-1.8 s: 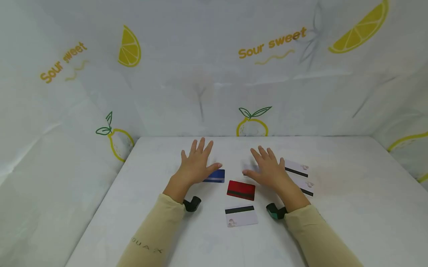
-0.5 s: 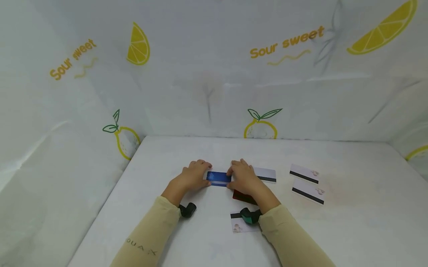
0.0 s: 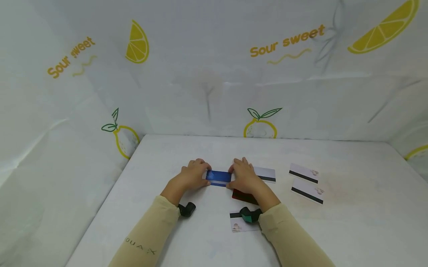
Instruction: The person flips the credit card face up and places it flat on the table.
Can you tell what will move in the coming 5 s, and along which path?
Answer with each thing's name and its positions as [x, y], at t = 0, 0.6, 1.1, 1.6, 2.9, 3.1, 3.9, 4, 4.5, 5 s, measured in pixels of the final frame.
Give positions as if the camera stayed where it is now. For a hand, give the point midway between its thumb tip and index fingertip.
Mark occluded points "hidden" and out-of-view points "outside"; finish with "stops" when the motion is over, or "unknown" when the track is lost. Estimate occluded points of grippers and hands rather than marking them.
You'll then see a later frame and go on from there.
blue VIP card: [219, 178] [217, 177] [223, 172] [222, 173] [219, 181] [218, 184] stops
left hand: [216, 177] [215, 179] [221, 172] [224, 174] [216, 178] [216, 181] [232, 185] [238, 187] [245, 194] [244, 193]
right hand: [233, 181] [232, 176] [235, 168] [226, 173] [229, 179] [229, 182] [255, 185] [261, 189] [263, 200] [261, 199]

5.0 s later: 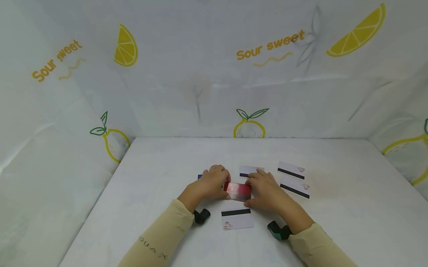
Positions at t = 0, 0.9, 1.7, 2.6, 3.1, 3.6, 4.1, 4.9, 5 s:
red VIP card: [238, 191] [247, 184] [245, 181] [241, 196] [237, 203] stops
pale pink floral card: [237, 219] [237, 219] [237, 219] [237, 219] [237, 219] [239, 217] [240, 206] [243, 199] [244, 199]
left hand: [234, 192] [243, 184] [243, 184] [241, 197] [235, 201] [234, 216] [238, 205] [243, 200] [243, 199]
right hand: [250, 196] [250, 185] [250, 179] [252, 198] [251, 217] [254, 219] [257, 201] [244, 201] [245, 200]

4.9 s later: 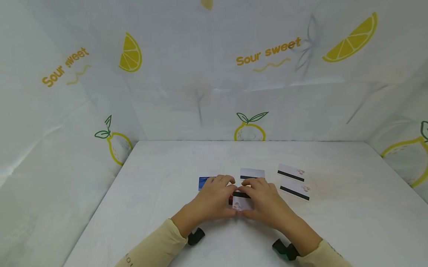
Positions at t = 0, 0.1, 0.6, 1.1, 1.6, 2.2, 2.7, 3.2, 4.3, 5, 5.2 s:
pale pink floral card: [243, 200] [244, 199] [245, 192] [243, 193] [242, 215] stops
left hand: [244, 201] [243, 200] [247, 199] [241, 198] [241, 219] [241, 208] [247, 173] [248, 174] [248, 174] [248, 169] [247, 169]
right hand: [245, 202] [245, 201] [248, 190] [253, 196] [252, 222] [253, 211] [266, 175] [267, 178] [267, 178] [267, 171] [267, 169]

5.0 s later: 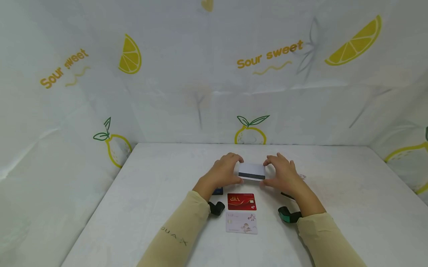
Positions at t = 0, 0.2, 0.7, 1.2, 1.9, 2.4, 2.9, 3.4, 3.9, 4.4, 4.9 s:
left hand: [248, 173] [248, 173] [250, 176] [253, 179] [255, 178] [255, 176] [256, 177] [258, 182] [252, 177] [250, 172] [247, 180]
right hand: [268, 175] [267, 173] [261, 175] [255, 178] [256, 176] [256, 171] [255, 171] [257, 167] [261, 169] [262, 171] [261, 179]

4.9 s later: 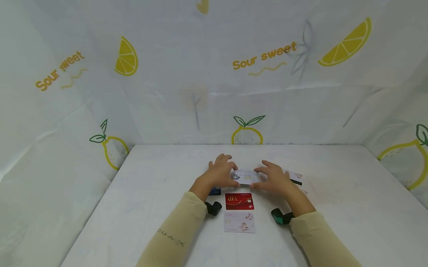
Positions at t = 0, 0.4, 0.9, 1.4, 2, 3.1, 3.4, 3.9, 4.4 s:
pale pink floral card: [303, 192] [303, 192] [297, 192] [292, 191] [283, 195] [272, 198] stops
left hand: [244, 179] [244, 184] [243, 184] [243, 184] [260, 188] [269, 198] stops
right hand: [258, 179] [259, 183] [266, 186] [304, 195] [296, 203] [285, 205] [285, 206] [285, 205] [282, 202]

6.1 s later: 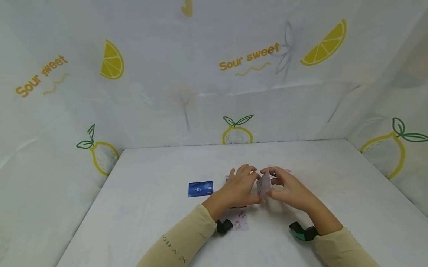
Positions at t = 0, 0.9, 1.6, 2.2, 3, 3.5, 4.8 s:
pale pink floral card: [264, 185] [266, 192] [266, 199] stops
pale pink floral card: [280, 169] [280, 169] [280, 169] [279, 173] [265, 176] [264, 176] [266, 165]
left hand: [267, 191] [265, 195] [261, 203] [260, 203] [262, 177] [260, 179] [266, 172]
right hand: [270, 183] [276, 195] [276, 201] [292, 177] [278, 179] [276, 176] [269, 167]

